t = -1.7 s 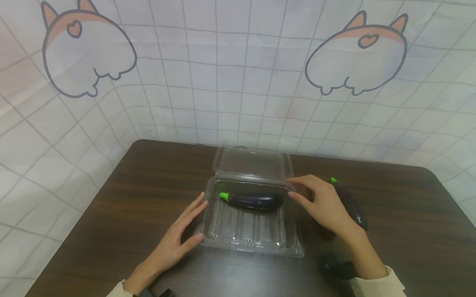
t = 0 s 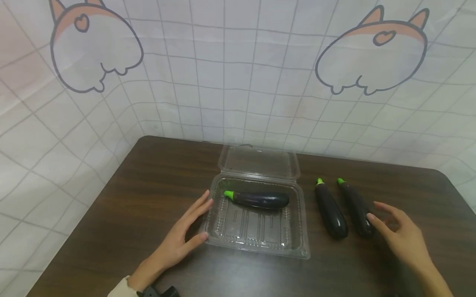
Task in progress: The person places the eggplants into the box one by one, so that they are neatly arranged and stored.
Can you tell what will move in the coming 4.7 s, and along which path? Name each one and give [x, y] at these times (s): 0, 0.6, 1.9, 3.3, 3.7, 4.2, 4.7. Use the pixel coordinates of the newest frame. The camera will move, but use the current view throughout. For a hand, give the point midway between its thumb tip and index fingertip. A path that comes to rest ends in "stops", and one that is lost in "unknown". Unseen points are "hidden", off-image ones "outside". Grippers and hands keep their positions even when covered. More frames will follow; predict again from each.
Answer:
dark purple eggplant with green stem: [358, 208] [358, 208] [359, 209] [347, 183] [333, 178] [305, 182] [277, 190]
right hand: [366, 208] [364, 209] [362, 212] [353, 191] [342, 187] [318, 189] [290, 195]

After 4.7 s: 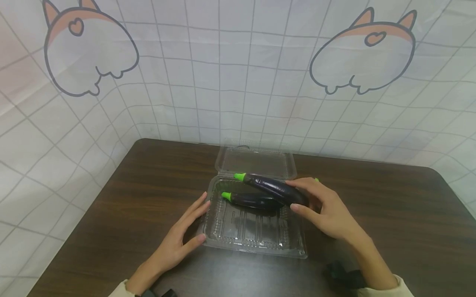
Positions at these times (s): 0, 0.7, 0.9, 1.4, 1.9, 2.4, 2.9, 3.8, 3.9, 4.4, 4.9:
dark purple eggplant with green stem: [274, 189] [256, 204] [254, 206] [254, 211] [254, 213] [251, 215] stops
right hand: [287, 194] [269, 205] [267, 207] [263, 211] [262, 212] [264, 213] [264, 213] [268, 207] [271, 206] [294, 201] [317, 202]

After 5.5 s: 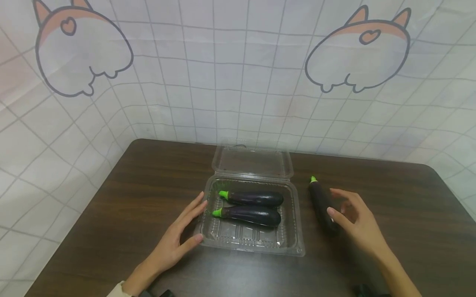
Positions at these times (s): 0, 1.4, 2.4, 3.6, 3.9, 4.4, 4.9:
dark purple eggplant with green stem: [324, 206] [324, 205] [324, 203] [326, 196] [325, 190] [309, 184] [290, 188]
right hand: [325, 199] [323, 205] [323, 205] [326, 201] [325, 198] [312, 193] [295, 197]

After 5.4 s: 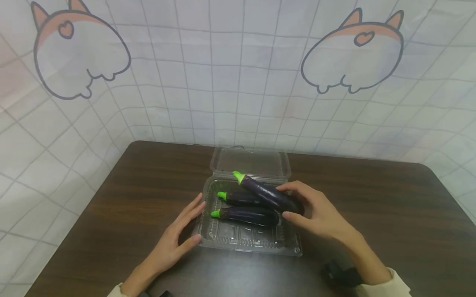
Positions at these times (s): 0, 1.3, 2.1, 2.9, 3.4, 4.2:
dark purple eggplant with green stem: [270, 196] [247, 224] [246, 228] stops
right hand: [278, 200] [255, 222] [254, 224] [258, 226] stops

